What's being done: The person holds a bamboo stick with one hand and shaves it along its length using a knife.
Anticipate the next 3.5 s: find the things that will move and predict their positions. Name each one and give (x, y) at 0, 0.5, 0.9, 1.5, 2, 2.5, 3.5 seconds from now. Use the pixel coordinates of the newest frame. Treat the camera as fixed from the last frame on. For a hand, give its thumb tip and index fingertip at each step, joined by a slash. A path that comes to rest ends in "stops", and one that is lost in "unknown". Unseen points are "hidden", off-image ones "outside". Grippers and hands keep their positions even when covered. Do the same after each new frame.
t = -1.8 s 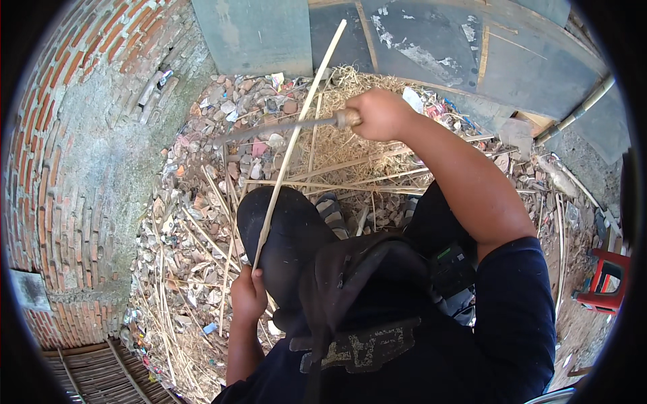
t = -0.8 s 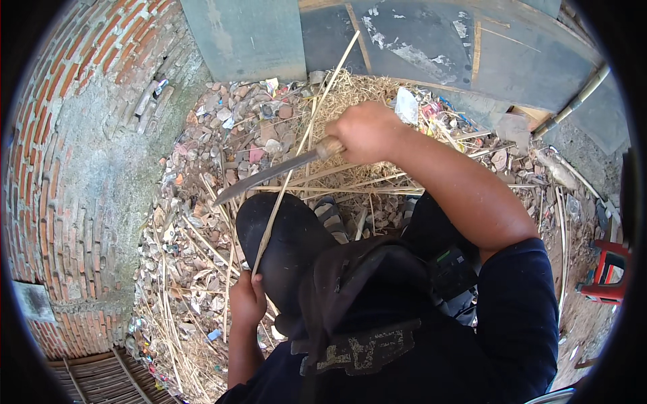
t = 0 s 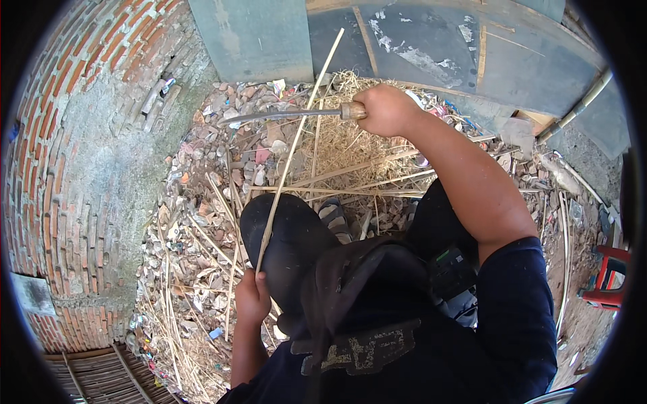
long knife with wooden handle: (298, 113) (287, 164) (298, 122) (300, 110) (287, 141) (288, 162) (288, 154)
right hand: (364, 122)/(363, 115) (354, 145)/(348, 137) (364, 129)/(362, 122) (368, 120)/(364, 112) (356, 131)/(352, 124) (356, 145)/(351, 137) (356, 135)/(352, 128)

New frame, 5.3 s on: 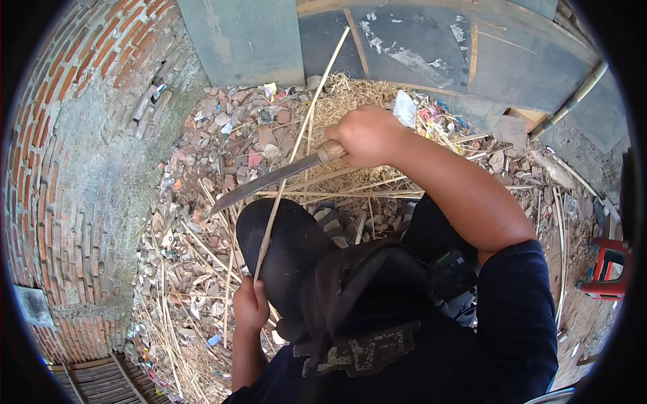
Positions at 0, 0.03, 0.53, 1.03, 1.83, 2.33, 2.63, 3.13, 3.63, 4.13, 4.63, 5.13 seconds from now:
thin bamboo strip: (295, 150) (296, 151) (296, 151) (294, 148) (291, 145) stops
long knife with wooden handle: (284, 173) (286, 170) (286, 172) (297, 110) (284, 142) (281, 178) (286, 168) (283, 152) (282, 174) (282, 152) (282, 174) (287, 156)
right hand: (351, 145)/(349, 139) (351, 146)/(349, 140) (351, 154)/(348, 145) (365, 125)/(362, 118) (358, 139)/(357, 130) (350, 160)/(343, 151) (356, 150)/(350, 141) (355, 146)/(352, 136) (353, 154)/(347, 144) (353, 147)/(351, 138) (354, 155)/(346, 145) (357, 145)/(353, 136)

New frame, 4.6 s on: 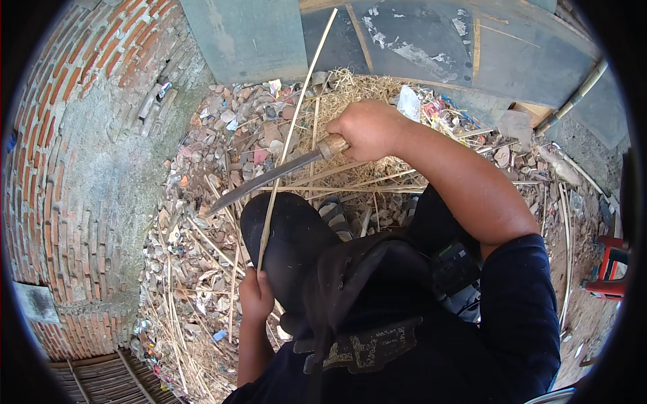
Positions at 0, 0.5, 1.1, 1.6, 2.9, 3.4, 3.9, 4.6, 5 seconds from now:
thin bamboo strip: (288, 138) (289, 140) (290, 140) (286, 145) (295, 152) stops
long knife with wooden handle: (282, 170) (286, 152) (288, 159) (298, 106) (291, 170) (293, 145) (299, 106) (293, 119) (303, 97)
right hand: (353, 149)/(345, 140) (356, 139)/(352, 130) (352, 140)/(346, 135) (363, 116)/(365, 111) (352, 146)/(351, 139) (360, 132)/(359, 129) (365, 118)/(363, 112) (361, 125)/(359, 118) (367, 111)/(362, 107)

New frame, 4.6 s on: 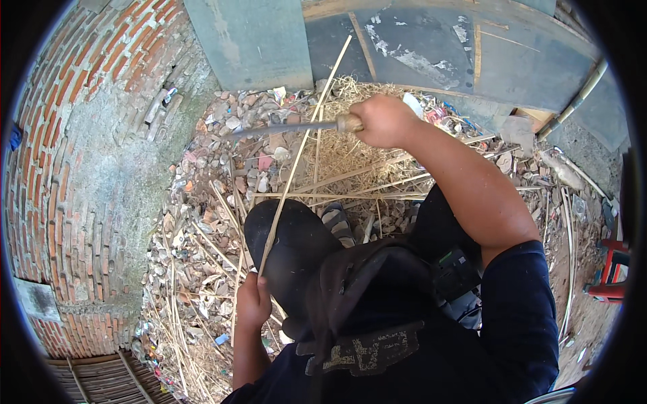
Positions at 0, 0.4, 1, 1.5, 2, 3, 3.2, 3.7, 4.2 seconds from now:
long knife with wooden handle: (298, 127) (308, 105) (324, 75) (298, 162) (309, 121) (294, 160) (308, 104) (307, 151) (302, 117)
right hand: (364, 133)/(362, 127) (370, 119)/(366, 115) (375, 105)/(376, 98) (363, 136)/(360, 131) (372, 124)/(370, 117) (361, 137)/(354, 131) (371, 114)/(370, 106) (372, 136)/(368, 131) (370, 125)/(370, 116)

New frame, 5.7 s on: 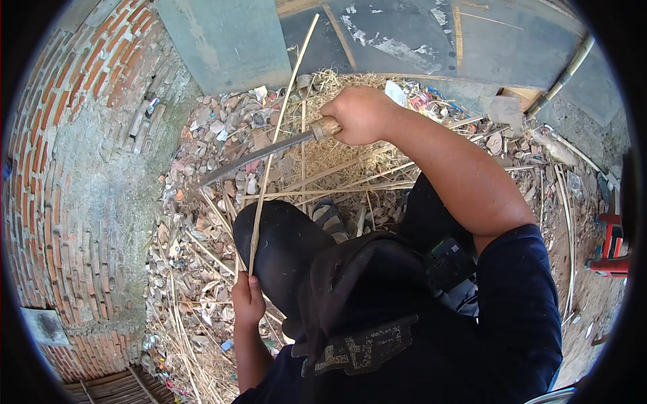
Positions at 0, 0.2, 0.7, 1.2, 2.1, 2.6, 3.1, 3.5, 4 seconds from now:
long knife with wooden handle: (275, 147) (275, 124) (271, 164) (284, 107) (272, 123) (272, 124) (276, 124) (276, 148) (274, 162)
right hand: (342, 130)/(340, 123) (343, 121)/(342, 114) (337, 142)/(332, 135) (350, 110)/(352, 104) (346, 123)/(342, 113) (340, 123)/(344, 113) (342, 121)/(344, 112) (345, 129)/(341, 122) (339, 138)/(336, 131)

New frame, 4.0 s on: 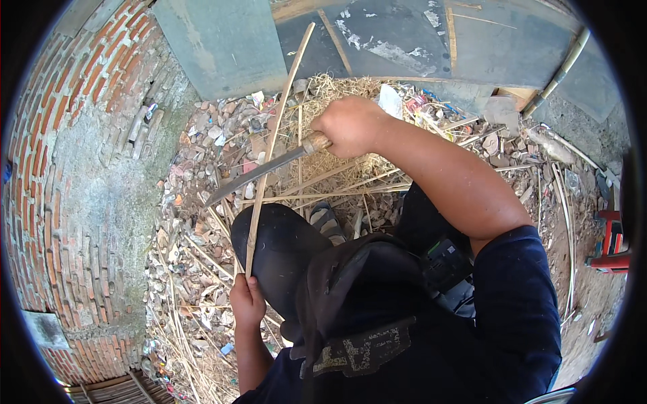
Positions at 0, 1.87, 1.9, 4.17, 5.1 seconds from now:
thin bamboo strip: (270, 148) (285, 161) (286, 159) (230, 79) (287, 106)
long knife with wooden handle: (272, 165) (302, 85) (294, 96) (360, 20) (291, 115)
left hand: (253, 275)/(251, 285) (251, 286)/(248, 292) (251, 285)/(248, 292) (222, 231)/(217, 229) (263, 252)/(258, 260)
right hand: (336, 140)/(333, 134) (361, 92)/(361, 90) (356, 99)/(357, 96) (393, 66)/(397, 62) (360, 116)/(352, 104)

